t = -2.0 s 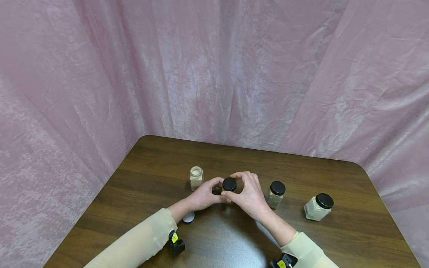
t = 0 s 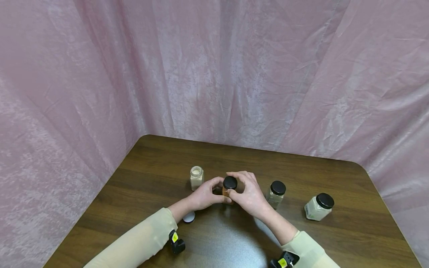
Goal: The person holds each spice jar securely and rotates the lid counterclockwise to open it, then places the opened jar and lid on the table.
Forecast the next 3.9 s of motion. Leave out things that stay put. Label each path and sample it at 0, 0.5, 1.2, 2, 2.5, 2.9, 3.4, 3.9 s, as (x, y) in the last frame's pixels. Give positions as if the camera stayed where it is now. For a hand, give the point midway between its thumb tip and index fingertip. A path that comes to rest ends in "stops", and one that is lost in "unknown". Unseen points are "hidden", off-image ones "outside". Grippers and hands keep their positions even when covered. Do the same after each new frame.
black spice jar lid: (230, 182) (231, 180) (234, 178) (242, 188) (244, 195) (242, 206) (240, 216) (234, 222)
right hand: (226, 182) (226, 180) (230, 178) (237, 188) (239, 194) (237, 206) (234, 216) (230, 221)

